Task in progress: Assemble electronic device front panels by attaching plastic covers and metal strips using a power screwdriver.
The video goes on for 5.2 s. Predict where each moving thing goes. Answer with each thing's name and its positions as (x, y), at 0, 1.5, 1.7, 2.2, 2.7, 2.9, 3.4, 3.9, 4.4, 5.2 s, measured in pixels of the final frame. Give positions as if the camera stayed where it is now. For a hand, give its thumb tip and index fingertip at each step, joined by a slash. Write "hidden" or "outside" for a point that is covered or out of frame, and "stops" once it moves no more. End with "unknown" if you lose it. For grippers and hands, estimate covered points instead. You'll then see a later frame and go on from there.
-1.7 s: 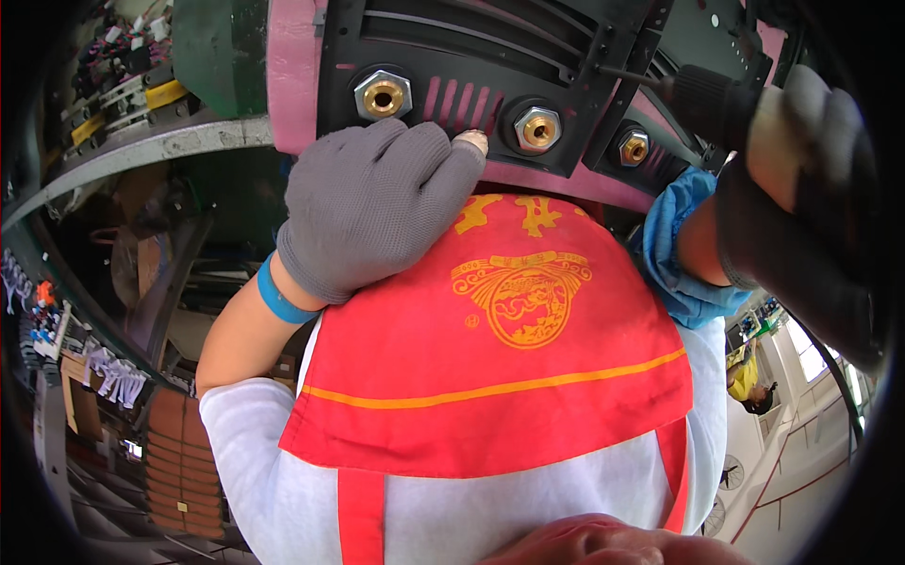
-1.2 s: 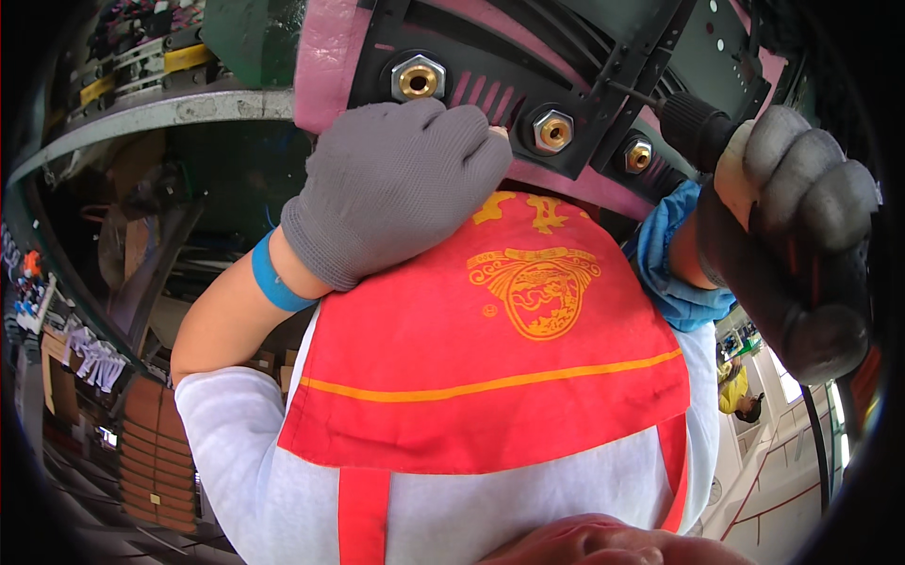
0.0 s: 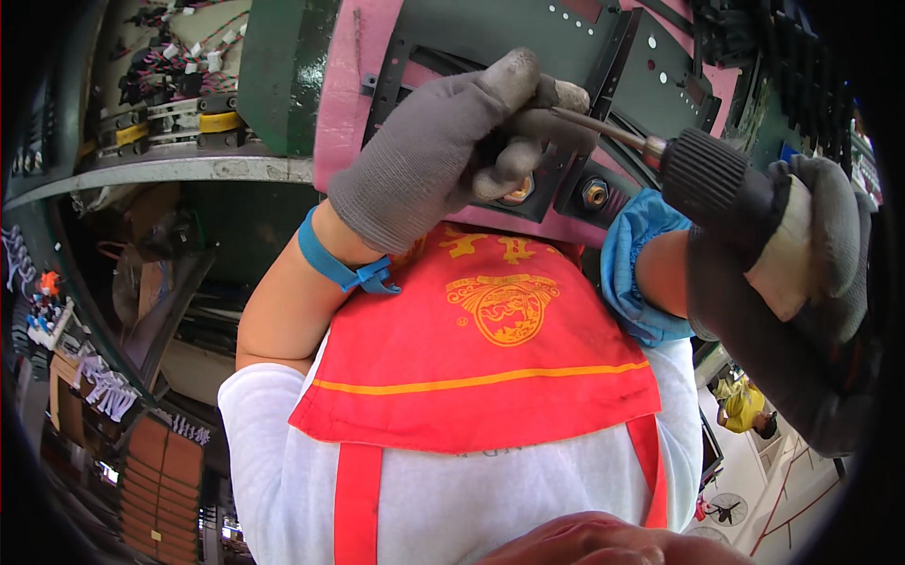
black and orange power screwdriver: (785, 233) (713, 227) (710, 220) (684, 275) (765, 228) (788, 224) (777, 222) (783, 217) (772, 185) (732, 154)
dark vented front panel with brass sockets: (502, 59) (471, 95) (467, 92) (485, 102) (487, 68) (487, 68) (487, 68) (487, 68) (549, 76) (543, 80)
left hand: (521, 43)/(571, 108) (425, 214)/(438, 194) (420, 211)/(435, 191) (430, 217)/(440, 199) (501, 105)/(533, 97) (540, 74)/(564, 100) (543, 56)/(575, 139) (461, 89)/(488, 103) (453, 102)/(445, 40) (452, 119)/(435, 74)
right hand: (833, 396)/(816, 319) (793, 303)/(771, 277) (786, 277)/(769, 264) (745, 394)/(698, 264) (838, 337)/(790, 268) (856, 341)/(812, 256) (850, 374)/(807, 285) (856, 336)/(819, 262) (868, 253)/(826, 190) (851, 218)/(799, 158)

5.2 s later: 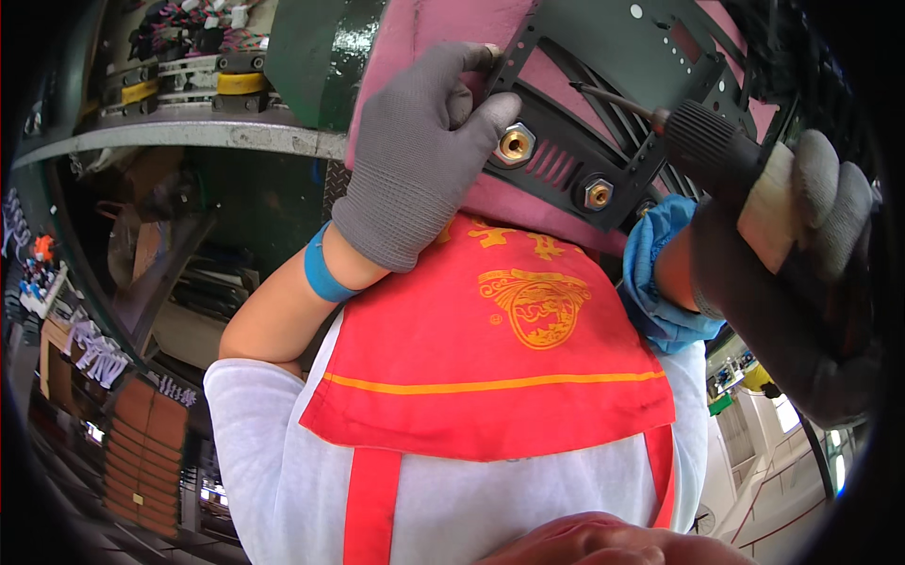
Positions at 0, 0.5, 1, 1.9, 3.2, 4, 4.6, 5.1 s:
black and orange power screwdriver: (775, 205) (747, 165) (708, 202) (806, 179) (820, 222) (800, 189) (768, 175) (733, 169)
dark vented front panel with brass sockets: (605, 88) (622, 92) (623, 121) (628, 95) (628, 95) (622, 109) (622, 113) (613, 122)
left hand: (506, 111)/(491, 59) (509, 128)/(509, 68) (528, 141)/(529, 83) (495, 21)/(553, 52) (508, 64)/outside (532, 103)/(530, 42) (541, 116)/(544, 54) (543, 120)/(547, 66)

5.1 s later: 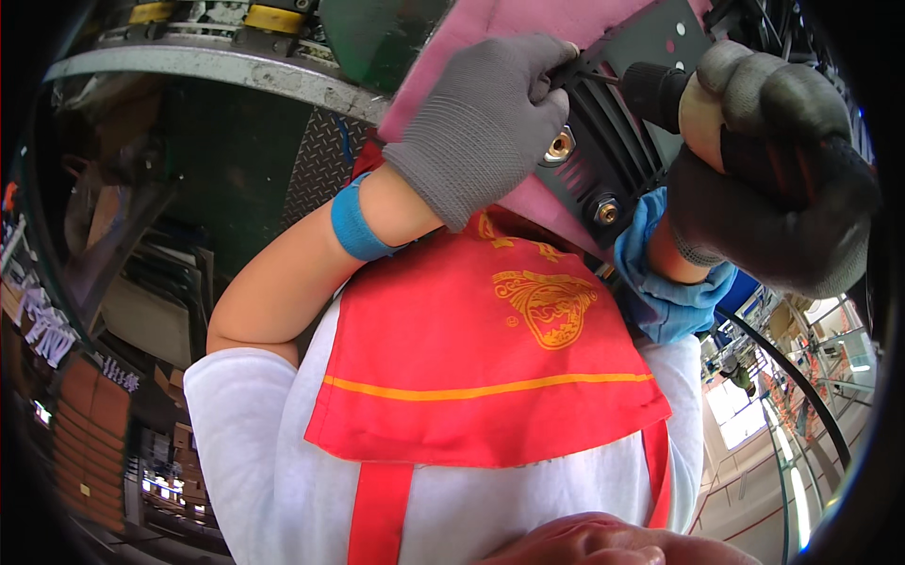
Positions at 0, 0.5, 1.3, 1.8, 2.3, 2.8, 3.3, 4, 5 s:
black and orange power screwdriver: (742, 141) (774, 152) (826, 176) (820, 187) (773, 147) (741, 113) (807, 178) (798, 189) (799, 160)
left hand: (561, 95)/(570, 49) (533, 39)/(555, 29) outside/(602, 34) outside/(622, 49) (573, 91)/(578, 30) (564, 92)/(571, 39) (546, 29)/(569, 37) outside/(628, 71) (590, 58)/(595, 15)

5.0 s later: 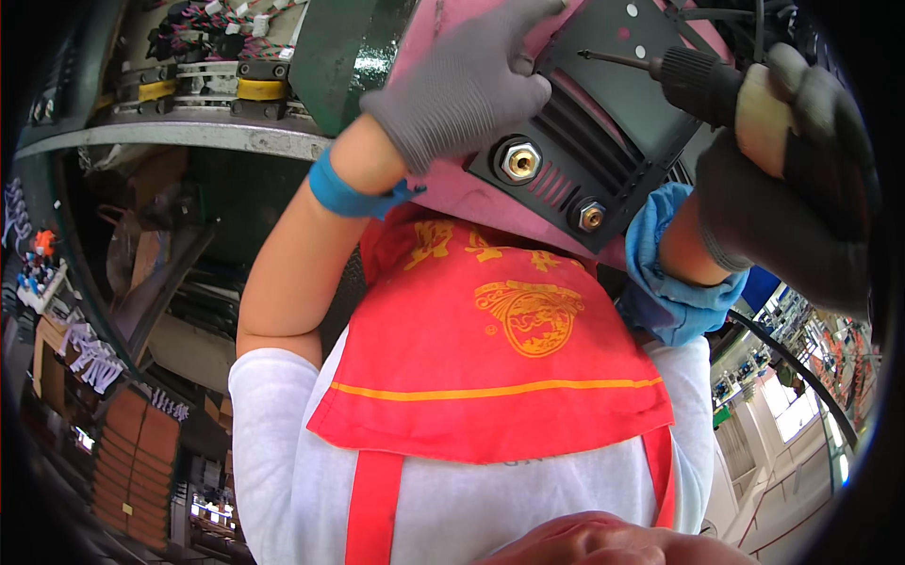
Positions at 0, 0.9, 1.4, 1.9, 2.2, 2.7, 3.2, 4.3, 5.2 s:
black and orange power screwdriver: (775, 127) (690, 69) (786, 158) hidden hidden hidden hidden (750, 251) (788, 261)
dark vented front panel with brass sockets: (594, 106) (588, 113) (569, 93) (479, 51) stops
left hand: (554, 70)/(554, 24) (545, 74)/(546, 45) (471, 54)/(466, 23) (659, 112)/(665, 110) (702, 127)/(700, 151) (672, 125)/(641, 108) (631, 198)/(644, 141) (636, 191)/(640, 157) (658, 141)/(665, 141)

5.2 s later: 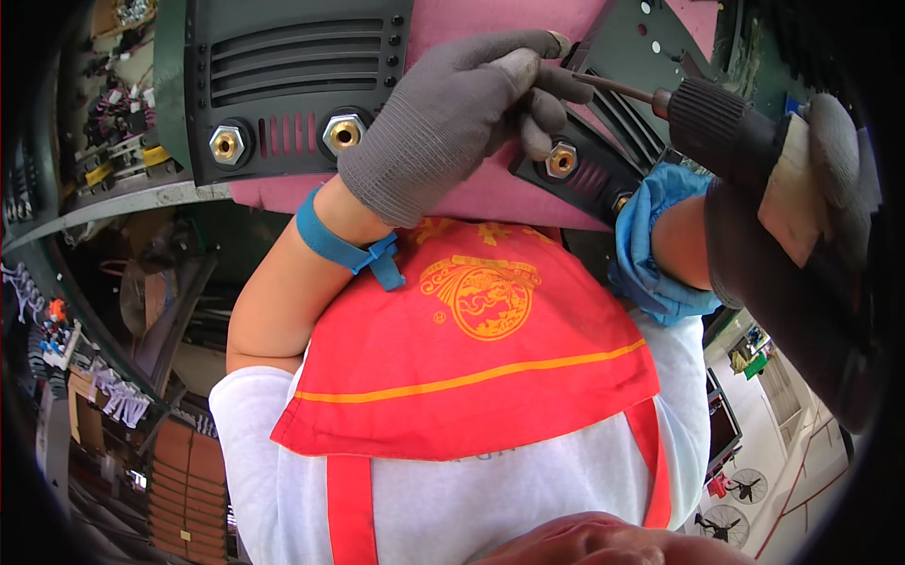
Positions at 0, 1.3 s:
left hand: (532, 54)/(567, 55) (552, 115)/(549, 46)
right hand: (777, 179)/(798, 159) (763, 216)/(768, 149)

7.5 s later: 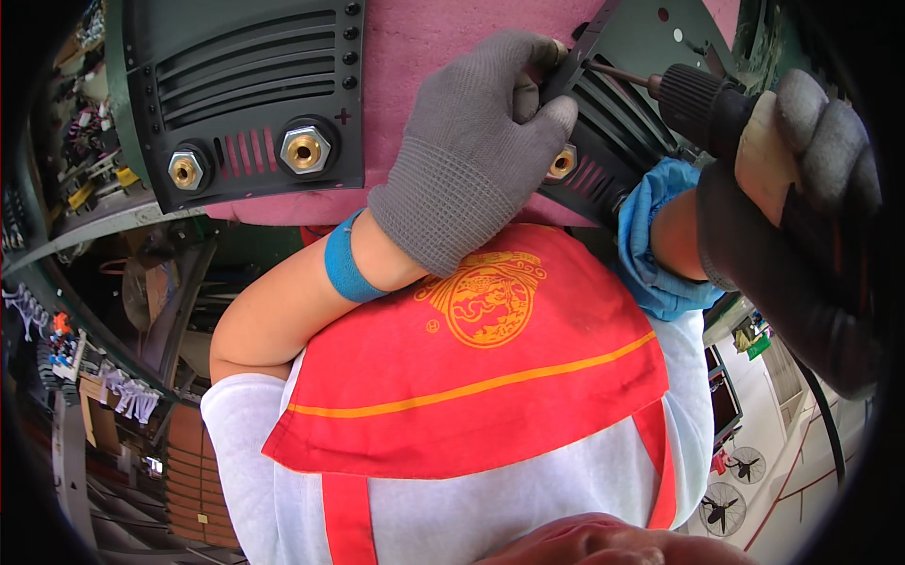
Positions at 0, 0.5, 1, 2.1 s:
black and orange power screwdriver: hidden hidden (770, 163) (852, 245)
left hand: (556, 107)/(547, 58) (559, 104)/(549, 62) (560, 110)/(554, 53) (554, 14)/outside

